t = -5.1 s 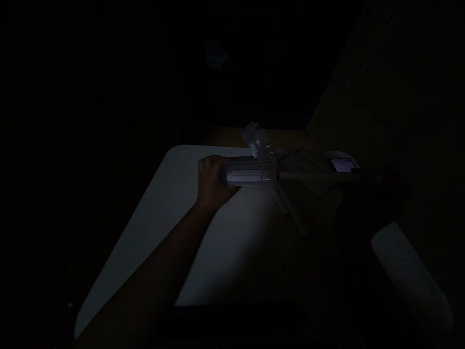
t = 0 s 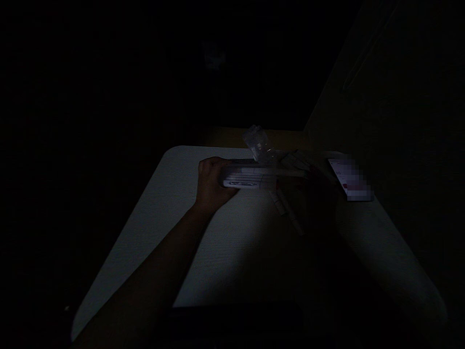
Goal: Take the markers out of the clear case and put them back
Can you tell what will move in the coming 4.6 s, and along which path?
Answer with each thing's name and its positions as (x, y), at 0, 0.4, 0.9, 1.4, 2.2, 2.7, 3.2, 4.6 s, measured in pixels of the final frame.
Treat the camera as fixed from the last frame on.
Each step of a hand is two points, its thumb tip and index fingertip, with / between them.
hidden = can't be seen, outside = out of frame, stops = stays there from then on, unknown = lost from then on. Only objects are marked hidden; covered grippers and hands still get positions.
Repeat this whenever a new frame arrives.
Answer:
white marker: (270, 172) (251, 172) (251, 172) hidden hidden hidden hidden hidden
white marker with red ends: (290, 211) (290, 211) (290, 211) (291, 200) (316, 175) (307, 172) (285, 174) (252, 173)
right hand: (310, 180)/(304, 164) (286, 187)/(282, 176) (288, 201)/(286, 194) (292, 202)/(292, 195) (339, 171)/(343, 164) (343, 170)/(339, 163) (315, 175)/(313, 164) (293, 187)/(293, 175)

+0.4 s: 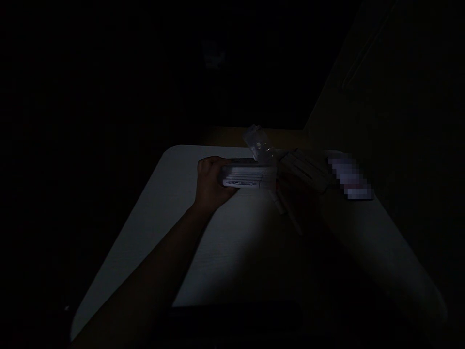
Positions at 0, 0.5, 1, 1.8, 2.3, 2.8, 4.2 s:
white marker with red ends: (289, 212) (289, 212) (290, 199) (316, 174) (307, 171) (285, 173) (251, 172)
right hand: (286, 186)/(282, 175) (288, 200)/(286, 194) (292, 201)/(291, 195) (339, 170)/(344, 163) (343, 169)/(339, 162) (314, 174)/(312, 163) (293, 186)/(292, 174)

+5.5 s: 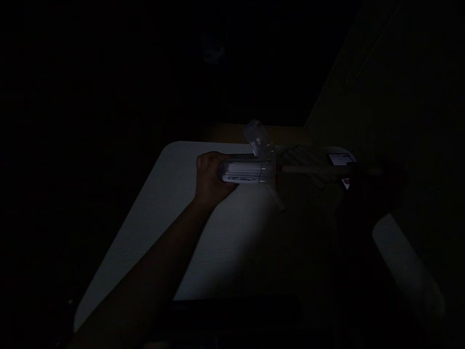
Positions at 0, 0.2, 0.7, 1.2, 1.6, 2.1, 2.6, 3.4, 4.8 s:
white marker with pink ends: (327, 170) (320, 169) (284, 173) (268, 172) (251, 171) (251, 171) hidden hidden hidden
white marker: hidden hidden hidden hidden hidden hidden (302, 166) (314, 175) (303, 167)
right hand: (355, 165)/(373, 153) (349, 165)/(361, 156) (307, 173)/(313, 161) (293, 181)/(293, 163) (270, 197)/(282, 165) (278, 191)/(276, 169) (295, 182)/(293, 170) (315, 175)/(315, 167) (314, 169)/(312, 157)

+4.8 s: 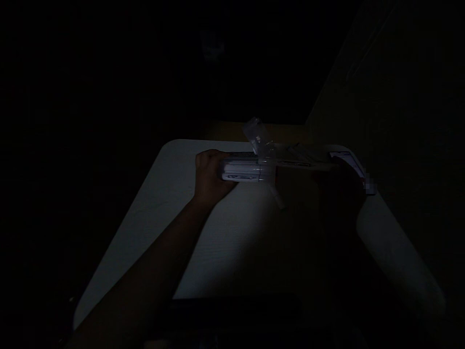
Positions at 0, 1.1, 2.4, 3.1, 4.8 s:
white marker: (302, 165) (251, 168) (250, 173) hidden hidden
right hand: (313, 167)/(311, 155) (270, 195)/(277, 162) (281, 180)/(273, 171) (277, 199)/(276, 187) unknown

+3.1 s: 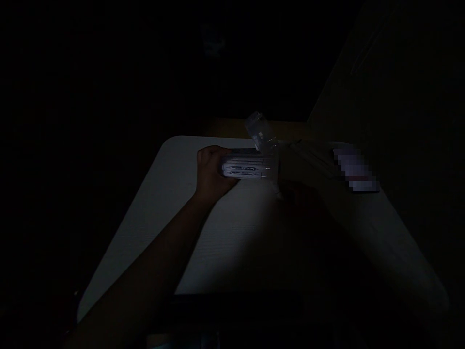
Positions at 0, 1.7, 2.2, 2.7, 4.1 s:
white marker: (278, 191) hidden hidden hidden (253, 161)

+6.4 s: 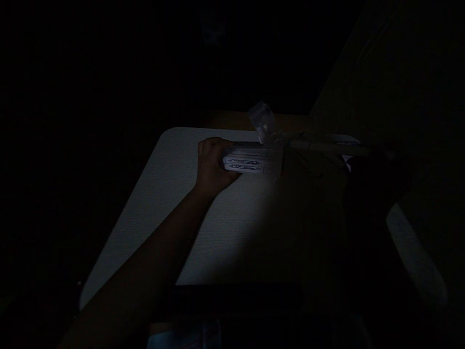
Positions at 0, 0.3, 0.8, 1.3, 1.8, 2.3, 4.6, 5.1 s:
white marker: (313, 156) (308, 155) (300, 154) (289, 154) (280, 154) (266, 151) (254, 152) hidden

